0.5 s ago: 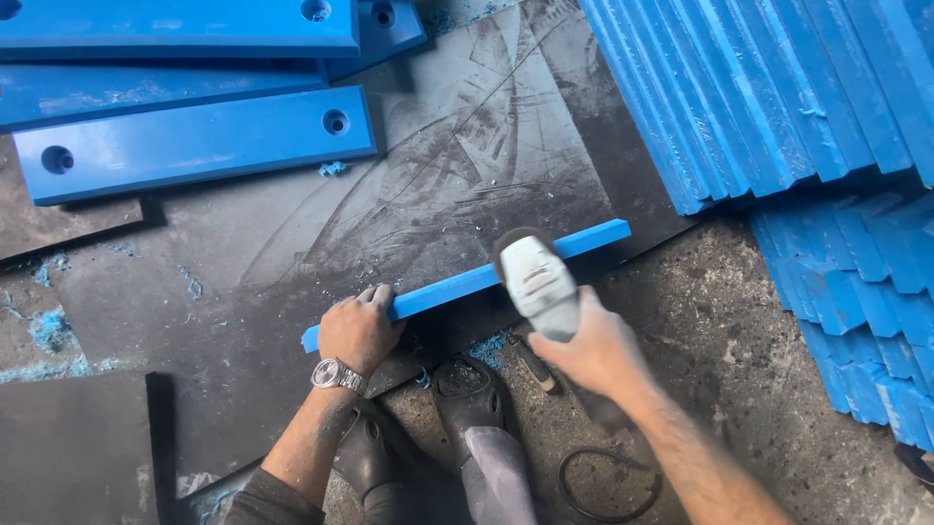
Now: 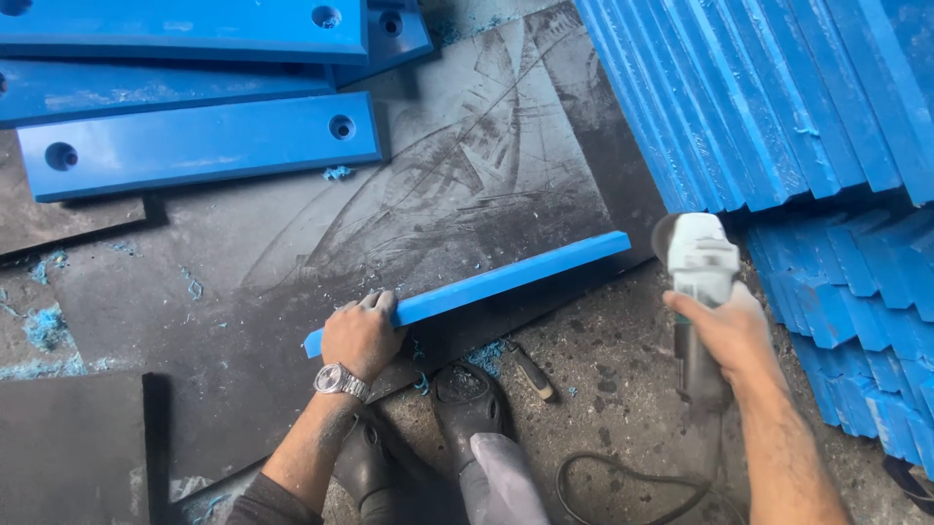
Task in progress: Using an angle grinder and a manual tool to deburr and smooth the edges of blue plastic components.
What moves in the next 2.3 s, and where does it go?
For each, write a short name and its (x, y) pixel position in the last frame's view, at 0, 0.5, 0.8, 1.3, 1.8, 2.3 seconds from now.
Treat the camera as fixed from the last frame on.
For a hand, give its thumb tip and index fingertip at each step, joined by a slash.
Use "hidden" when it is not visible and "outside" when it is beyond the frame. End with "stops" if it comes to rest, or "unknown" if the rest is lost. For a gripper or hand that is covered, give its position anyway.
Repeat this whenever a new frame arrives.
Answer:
white angle grinder: (703, 299) (657, 306) (564, 331) (624, 316) (467, 376) (478, 376)
long blue plastic plate: (470, 290) (545, 273) (553, 273) (541, 275) stops
left hand: (397, 320)/(389, 305) (462, 317)/(464, 298) (422, 341)/(429, 312) (417, 342)/(411, 316) (410, 347)/(404, 316) (412, 349)/(408, 318)
right hand: (667, 302)/(697, 289) (628, 317)/(651, 296) (542, 364)/(577, 333) (586, 330)/(614, 309) (457, 408)/(491, 356) (461, 407)/(495, 361)

